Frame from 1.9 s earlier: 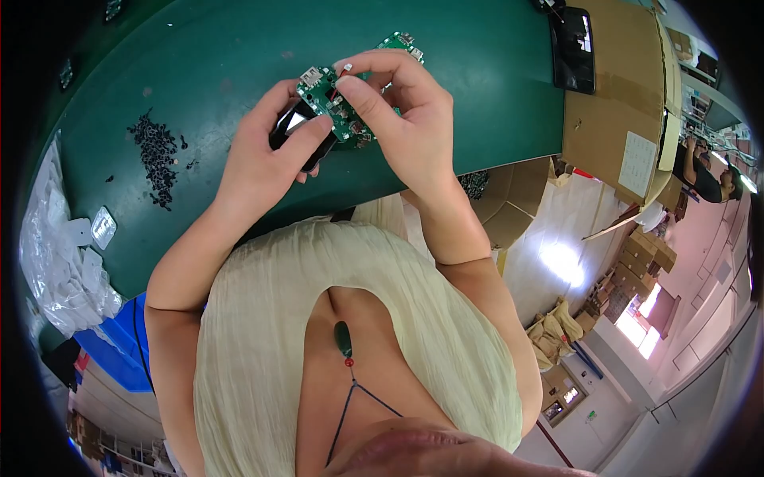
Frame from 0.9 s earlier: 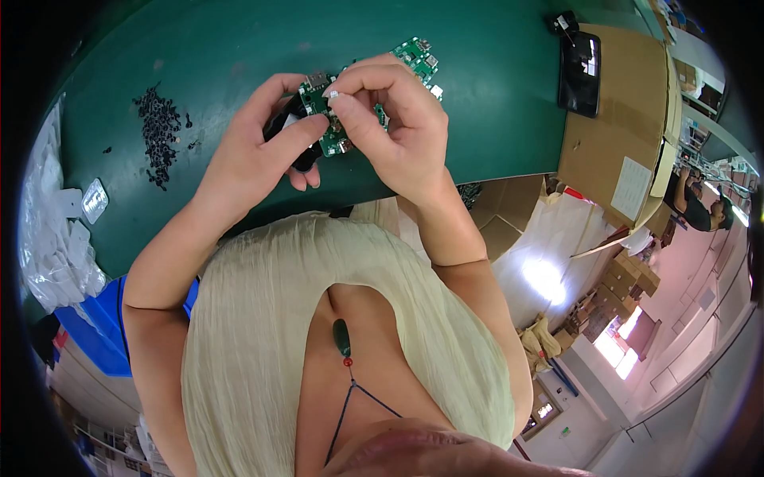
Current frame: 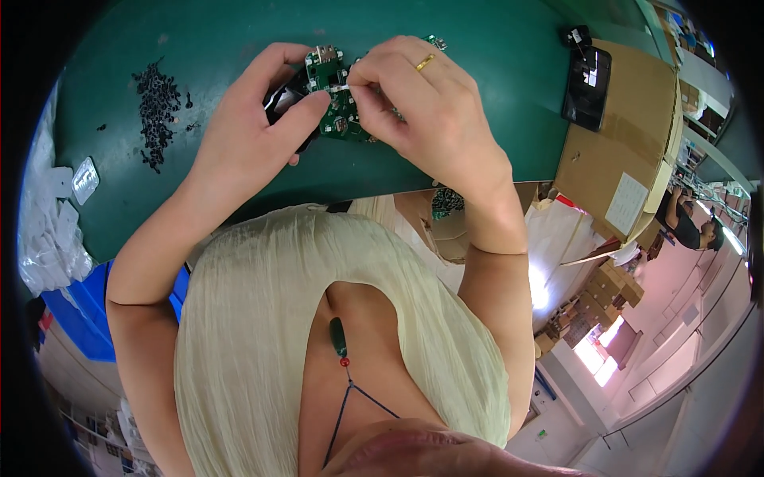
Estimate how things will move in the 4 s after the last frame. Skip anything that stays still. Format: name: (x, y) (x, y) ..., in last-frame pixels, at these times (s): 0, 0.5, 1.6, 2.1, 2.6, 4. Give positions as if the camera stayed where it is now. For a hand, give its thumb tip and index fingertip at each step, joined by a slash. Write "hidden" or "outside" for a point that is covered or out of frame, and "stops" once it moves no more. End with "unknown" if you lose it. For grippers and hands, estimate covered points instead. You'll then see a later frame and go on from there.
black plastic housing with wire: (291, 105) (300, 85) (289, 97) (298, 109) (326, 73) (327, 83)
green circuit board: (333, 88) (337, 78) (322, 75) (325, 106) (309, 103) (332, 83)
left hand: (328, 95)/(318, 67) (328, 89)/(315, 53) (316, 80)/(311, 55) (301, 66)/(330, 66) (306, 68)/(319, 33) (306, 63)/(327, 44)
right hand: (363, 84)/(368, 77) (367, 96)/(373, 75) (352, 89)/(353, 61) (324, 163)/(329, 55) (320, 129)/(333, 91) (360, 103)/(352, 78)

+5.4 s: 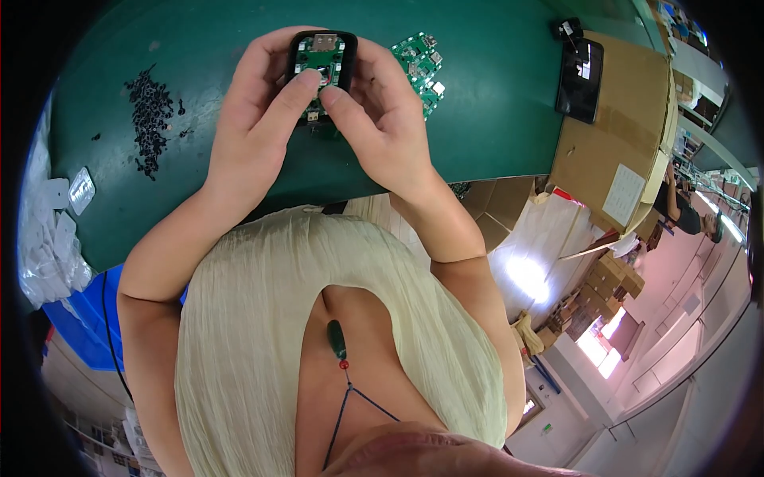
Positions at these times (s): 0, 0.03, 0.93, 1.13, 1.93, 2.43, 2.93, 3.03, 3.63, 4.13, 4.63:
black plastic housing with wire: (567, 29) (567, 29) hidden hidden (314, 92) (306, 81) (289, 85) (270, 74) (329, 112) (335, 110) (310, 77)
green circuit board: hidden hidden (376, 67) (376, 67) (376, 67) (376, 67) (376, 67) (366, 70) (365, 59) (363, 65) (349, 96)
right hand: (323, 98)/(336, 38) (321, 97)/(336, 37) (539, 16)/(578, 10) (545, 31)/(579, 19) (392, 89)/(421, 52) (378, 82)/(408, 45) (328, 121)/(320, 113) (368, 89)/(377, 64) (410, 72)/(407, 58) (371, 75)/(364, 55) (376, 93)/(389, 69)

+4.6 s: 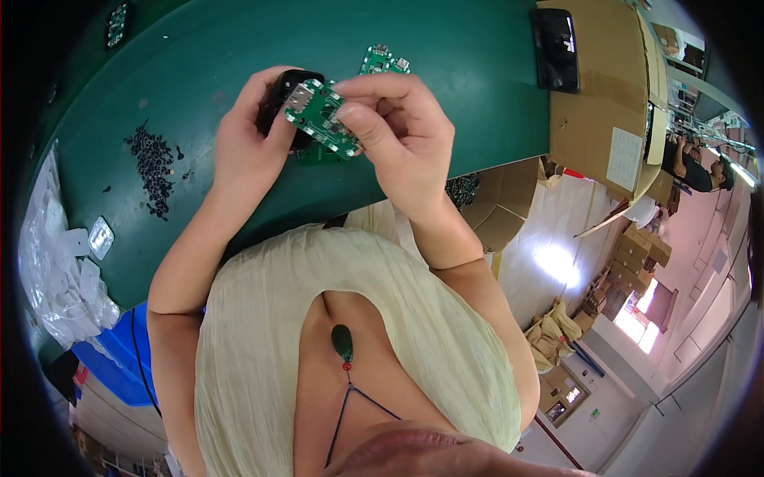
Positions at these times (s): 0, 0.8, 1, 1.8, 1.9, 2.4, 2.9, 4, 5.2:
black plastic housing with wire: (289, 107) (293, 125) (297, 133) (290, 148) (290, 148) (272, 158) (274, 156) (273, 164) (281, 164)
green circuit board: (325, 118) (318, 104) (317, 113) (313, 122) (312, 123) (299, 129) (306, 130) (303, 144) (303, 144)
left hand: (295, 100)/(298, 71) (301, 104)/(301, 79) (316, 125)/(319, 81) (311, 129)/(312, 114) (311, 131)/(313, 108) (299, 133)/(309, 94) (303, 133)/(308, 106) (300, 146)/(304, 123) (302, 147)/(302, 121)
right hand: (342, 111)/(348, 87) (333, 88)/(340, 75) (333, 91)/(334, 83) (314, 109)/(319, 92) (316, 105)/(317, 91) (329, 111)/(329, 105) (319, 103)/(313, 92) (328, 134)/(324, 124) (336, 148)/(328, 130)

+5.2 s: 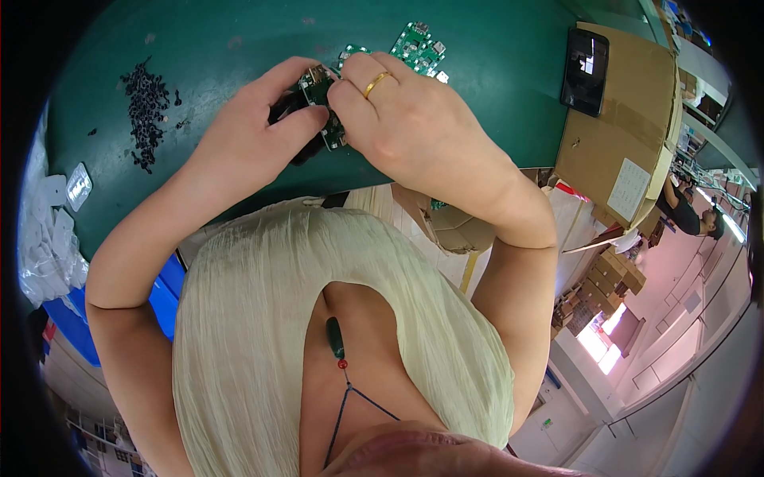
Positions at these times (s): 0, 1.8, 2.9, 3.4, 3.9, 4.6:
black plastic housing with wire: (297, 124) (308, 71) outside outside hidden hidden
green circuit board: (323, 107) (325, 79) outside hidden hidden hidden
left hand: (321, 111)/(324, 82) (308, 59)/(326, 23) outside outside unknown
right hand: (359, 118)/(355, 97) (343, 92)/(353, 79) (325, 21)/outside outside (484, 57)/(490, 44) (468, 170)/(471, 167)

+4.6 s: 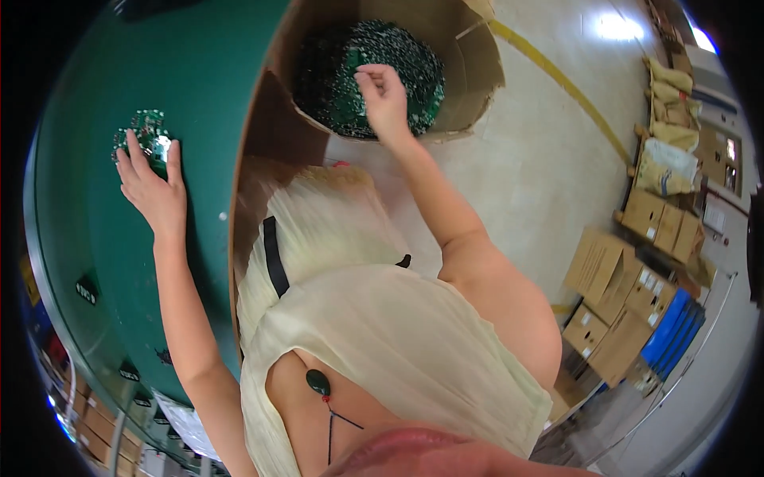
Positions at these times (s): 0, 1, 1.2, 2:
left hand: (176, 141)/(133, 128) (228, 96)/(208, 65) (226, 97)/(207, 68) (222, 102)/(205, 72)
right hand: (361, 76)/(361, 69) (391, 73)/(397, 52) (382, 77)/(388, 55) (389, 67)/(387, 49)

